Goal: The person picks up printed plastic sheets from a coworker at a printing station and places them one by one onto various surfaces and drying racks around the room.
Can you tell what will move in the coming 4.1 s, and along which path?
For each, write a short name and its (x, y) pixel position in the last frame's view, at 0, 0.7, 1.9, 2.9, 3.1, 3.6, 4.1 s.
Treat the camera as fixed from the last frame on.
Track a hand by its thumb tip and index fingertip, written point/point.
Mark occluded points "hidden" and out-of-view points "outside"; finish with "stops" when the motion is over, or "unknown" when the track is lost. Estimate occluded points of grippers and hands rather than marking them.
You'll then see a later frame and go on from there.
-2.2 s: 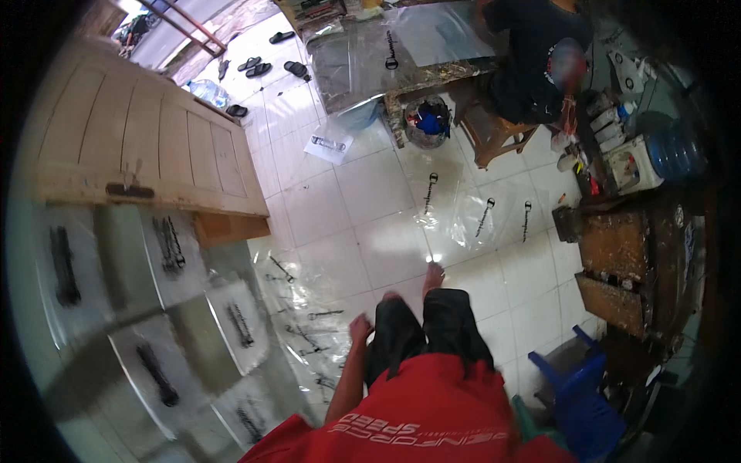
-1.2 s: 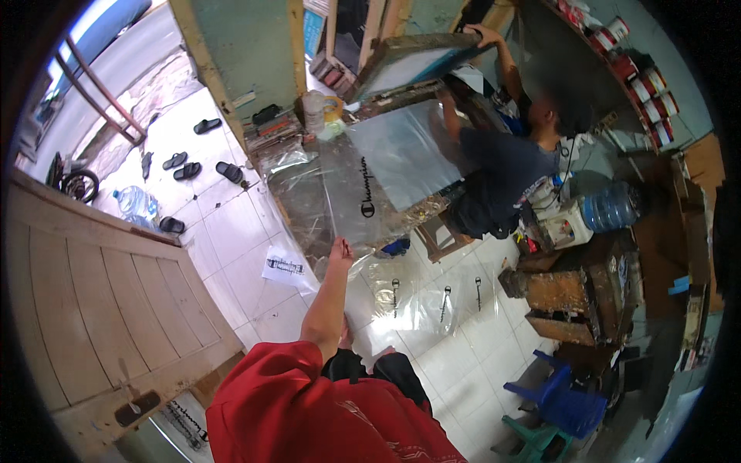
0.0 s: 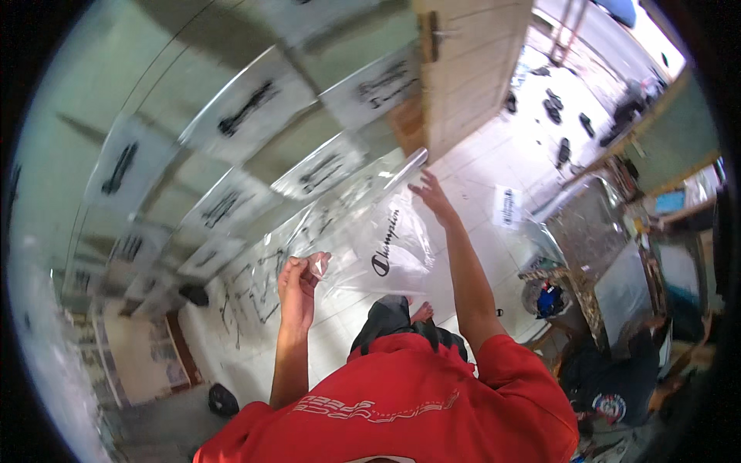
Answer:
clear plastic sheet with Champion logo: (386, 243) (197, 351) (209, 370) (178, 291) (171, 284) (176, 276) (180, 273)
left hand: (303, 260)/(306, 264) (188, 376)/(192, 374) (201, 399)/(207, 398) (160, 292)/(166, 285) (155, 288)/(159, 280) (159, 281)/(161, 274) (160, 279)/(162, 271)
right hand: (409, 187)/(425, 170) (237, 275)/(233, 256) (224, 338)/(227, 340) (192, 247)/(195, 247) (188, 241)/(190, 243) (192, 242)/(194, 246) (196, 240)/(196, 244)

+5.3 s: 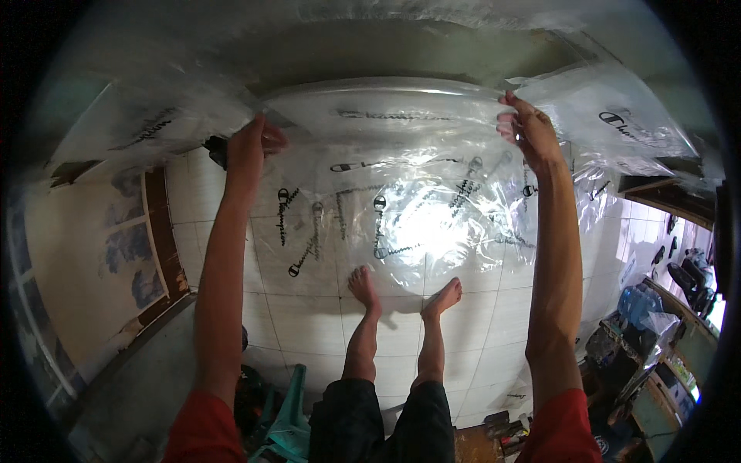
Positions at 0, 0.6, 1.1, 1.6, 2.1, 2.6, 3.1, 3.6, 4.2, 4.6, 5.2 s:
clear plastic sheet with Champion logo: (396, 157) (395, 149) (388, 125) (386, 118) (389, 117) (400, 115) stops
left hand: (261, 115)/(280, 133) (261, 102)/(280, 108) (278, 99)/(267, 93) (280, 96)/(276, 91) (298, 129)/(283, 117) (373, 384)/(369, 369) (392, 380)/(372, 366) (551, 388)/(550, 377) (595, 359)/(588, 351) (685, 355)/(681, 354) unknown
right hand: (512, 98)/(500, 105) (494, 93)/(512, 88) (500, 79)/(501, 74) (483, 87)/(482, 81) (445, 107)/(459, 84) (423, 391)/(443, 380) (471, 415)/(466, 409) (495, 422)/(494, 416) (622, 414)/(625, 410) unknown

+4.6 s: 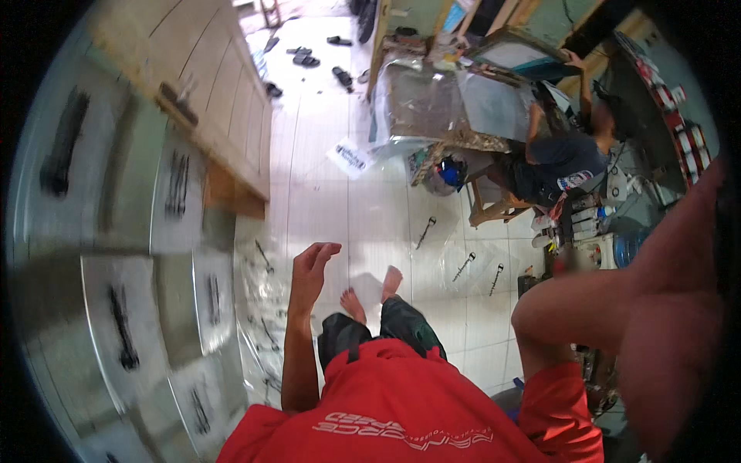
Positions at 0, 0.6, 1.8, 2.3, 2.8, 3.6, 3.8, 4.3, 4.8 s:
clear plastic sheet with Champion logo: (492, 108) (492, 108) (492, 108) (492, 108) (435, 141) (390, 100) (357, 104) (326, 187) (295, 284)
left hand: (331, 246)/(338, 247) outside outside (392, 19)/(396, 18) (426, 182)/(421, 188) (352, 101)/(359, 106) (330, 151)/(330, 156) (335, 285)/(314, 293) (289, 397)/(273, 401)

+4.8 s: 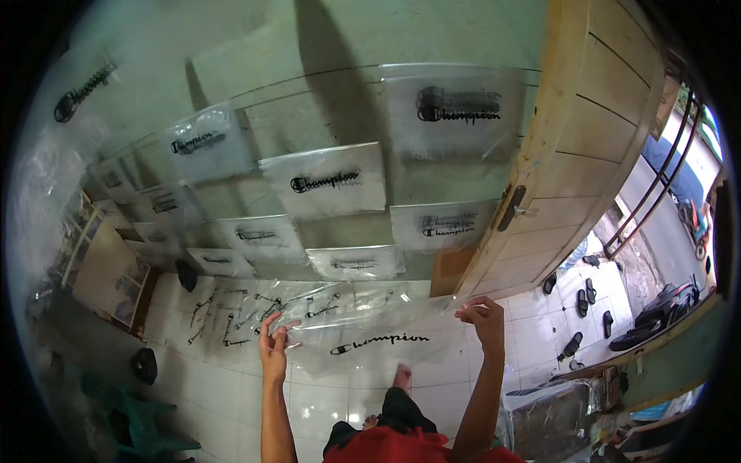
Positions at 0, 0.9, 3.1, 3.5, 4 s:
clear plastic sheet with Champion logo: (380, 343) (361, 277) (345, 263) (345, 269) (354, 279)
left hand: (284, 328)/(280, 313) (307, 259)/(297, 248) (313, 234)/(304, 222) (315, 237)/(306, 223) (310, 249)/(306, 251)
right hand: (468, 305)/(467, 305) (402, 245)/(398, 253) (401, 244)/(396, 247) (402, 252)/(399, 255) (395, 241)/(397, 240)

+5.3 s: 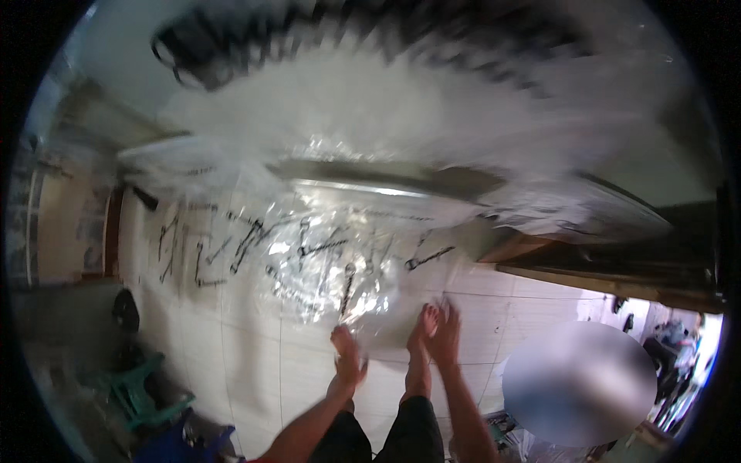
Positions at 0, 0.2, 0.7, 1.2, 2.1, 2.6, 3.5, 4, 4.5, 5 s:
clear plastic sheet with Champion logo: hidden hidden outside outside outside outside outside (607, 382) (652, 321) (638, 287)
left hand: (362, 365)/(353, 355) (363, 441)/(367, 430) (430, 432)/(420, 425) outside unknown
right hand: (425, 327)/(441, 306) (427, 428)/(436, 427) outside/(413, 462) outside unknown

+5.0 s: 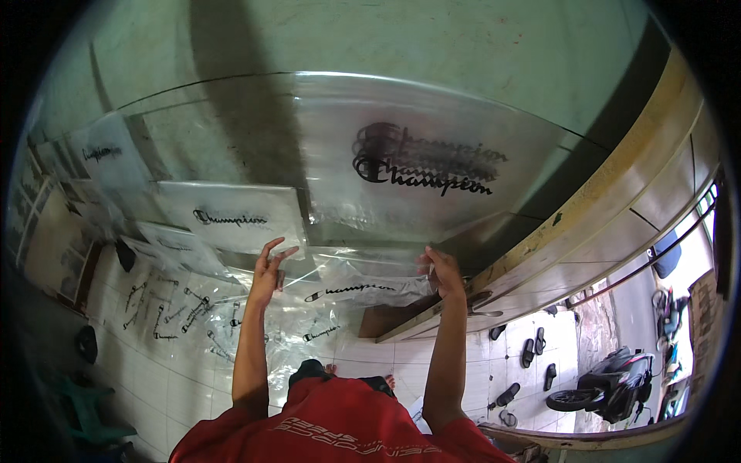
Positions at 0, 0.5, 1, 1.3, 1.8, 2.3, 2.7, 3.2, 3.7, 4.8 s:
clear plastic sheet with Champion logo: (351, 289) (373, 276) (371, 273) (379, 282) (372, 294) (374, 290) (372, 286) (380, 284) stops
left hand: (279, 254)/(283, 240) (305, 255)/(304, 227) (306, 265)/(305, 238) (313, 264)/(311, 247) (313, 257)/(306, 258) (315, 256)/(309, 257) (317, 257)/(312, 259) (329, 278)/(320, 277) (348, 381)/(343, 380) outside
right hand: (428, 253)/(425, 257) (454, 246)/(447, 243) (448, 247)/(443, 245) (443, 252)/(440, 255) (444, 252)/(451, 258) (441, 257)/(449, 263) (428, 260)/(442, 259) (373, 377)/(380, 377) outside outside

